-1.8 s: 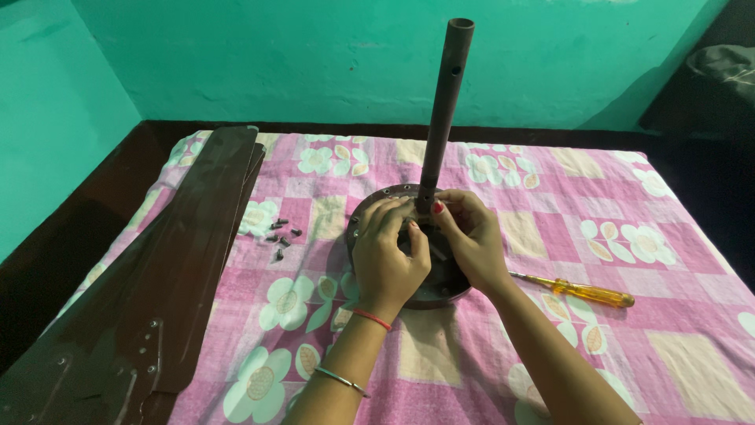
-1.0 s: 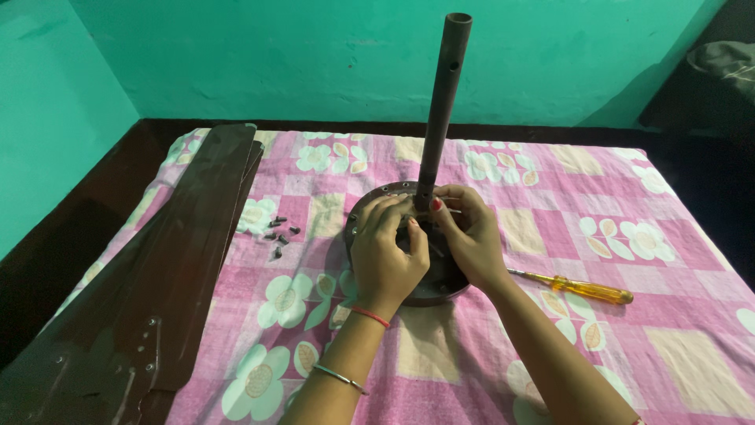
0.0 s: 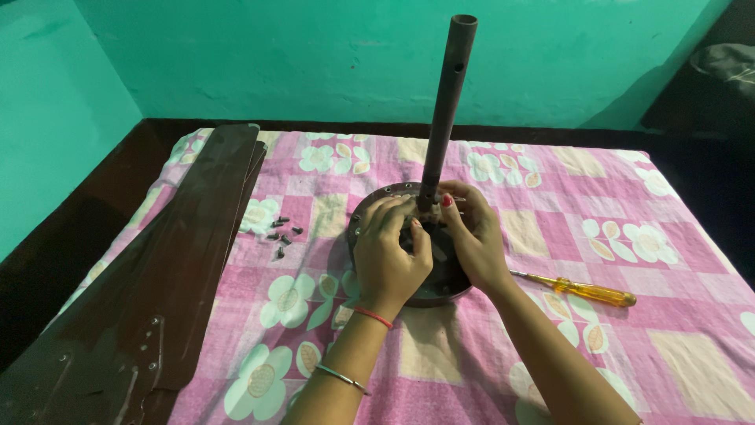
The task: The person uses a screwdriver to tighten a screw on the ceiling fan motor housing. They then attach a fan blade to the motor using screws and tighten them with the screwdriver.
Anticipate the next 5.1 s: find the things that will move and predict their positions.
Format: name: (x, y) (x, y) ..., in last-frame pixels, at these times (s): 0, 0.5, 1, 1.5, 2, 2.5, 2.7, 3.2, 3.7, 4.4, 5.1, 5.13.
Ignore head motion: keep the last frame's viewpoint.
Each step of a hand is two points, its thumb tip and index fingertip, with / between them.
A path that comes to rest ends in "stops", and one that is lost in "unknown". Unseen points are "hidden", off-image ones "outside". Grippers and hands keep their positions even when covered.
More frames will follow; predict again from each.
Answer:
brown ceiling fan motor with downrod: (418, 237) (418, 237) (418, 237) (418, 238) (418, 237) (414, 241) (413, 236) (397, 220) (398, 220) (410, 233) stops
thin metal locking pin: (452, 198) (450, 201) (442, 202) (442, 202) (441, 198) (435, 202) hidden hidden hidden hidden hidden hidden
left hand: (415, 223)/(414, 203) (416, 223)/(416, 202) (415, 223)/(415, 202) (415, 224)/(416, 199) (407, 222)/(407, 197) (407, 248)/(378, 209) (377, 233)/(343, 209) (346, 233)/(330, 213) (347, 229)/(338, 211) (343, 233)/(341, 215) (346, 236)/(345, 229) (347, 235)/(346, 226)
right hand: (444, 203)/(438, 192) (438, 209)/(437, 193) (439, 206)/(433, 197) (439, 205)/(433, 197) (452, 198)/(441, 192) (492, 153)/(459, 143) (482, 107)/(427, 134) (479, 104)/(437, 149) (474, 107)/(435, 151) (457, 168)/(436, 169) (476, 236)/(470, 250) (477, 236)/(468, 252)

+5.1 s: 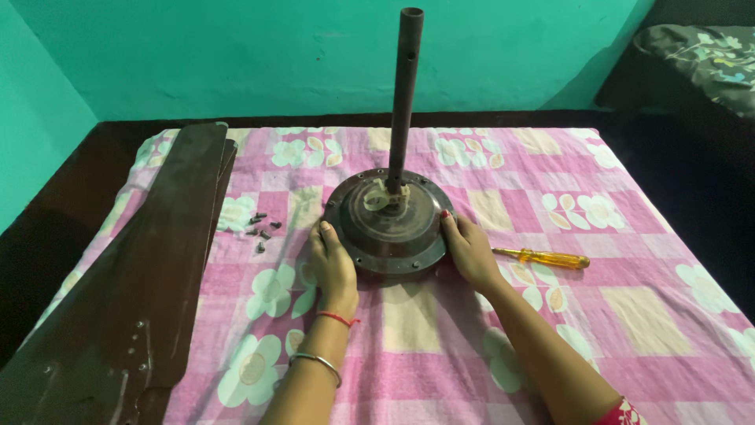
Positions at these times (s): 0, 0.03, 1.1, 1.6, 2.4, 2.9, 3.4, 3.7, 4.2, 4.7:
yellow-handled screwdriver: (537, 256) (537, 256) (544, 264) (544, 255) (541, 274) stops
dark brown fan blade: (159, 262) (159, 262) (159, 262) (159, 262) (159, 262) (159, 262) (166, 257) (168, 250) (198, 220) (222, 47)
left hand: (324, 225)/(323, 219) (325, 225)/(324, 216) (340, 218)/(330, 204) (342, 217)/(334, 202) (344, 239)/(328, 222) (336, 224)/(326, 213) (221, 250)/(164, 235) (217, 272)/(126, 258) (232, 245)/(142, 230) (256, 201)/(118, 168)
right hand: (446, 215)/(442, 229) (446, 215)/(441, 230) (468, 233)/(463, 225) (499, 242)/(486, 230) (456, 217)/(444, 215) (454, 216)/(453, 203) (343, 266)/(336, 255) (244, 296)/(231, 269) (237, 293)/(222, 240) (285, 218)/(227, 174)

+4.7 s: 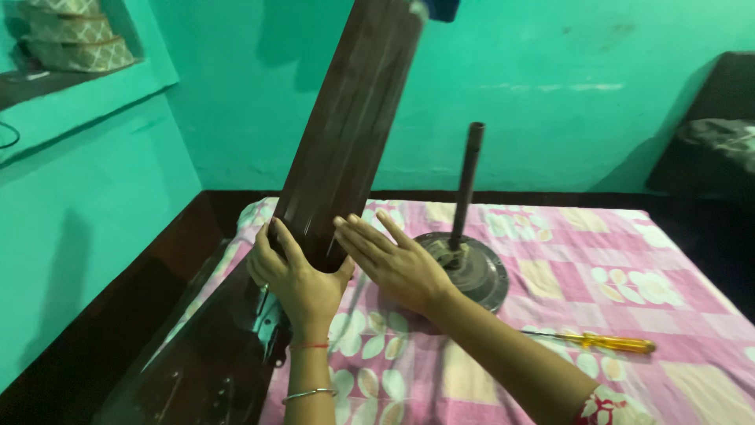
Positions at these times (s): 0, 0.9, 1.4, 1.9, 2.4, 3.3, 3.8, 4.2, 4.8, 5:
dark brown fan blade: (344, 148) (619, 262) (686, 292) (653, 296) (639, 298) (596, 292) stops
small dark screws: (341, 285) (341, 285) (341, 285) (341, 285) (341, 285) (341, 285) (341, 285) (335, 285) (327, 299) (316, 299)
left hand: (353, 251)/(278, 219) (550, 308)/(554, 240) (566, 321)/(575, 297) (569, 325)/(577, 302) (566, 326)/(573, 301) (351, 277)/(338, 258) (325, 285)/(316, 268) (332, 284)/(327, 280) (336, 300)/(327, 295) (325, 301)/(320, 295)
right hand: (371, 265)/(338, 229) (572, 282)/(565, 225) (650, 312)/(617, 244) (647, 323)/(595, 261) (623, 326)/(584, 263) (410, 301)/(400, 270) (358, 294)/(344, 272) (356, 278)/(348, 268) (345, 288)/(339, 282) (339, 299)/(327, 282)

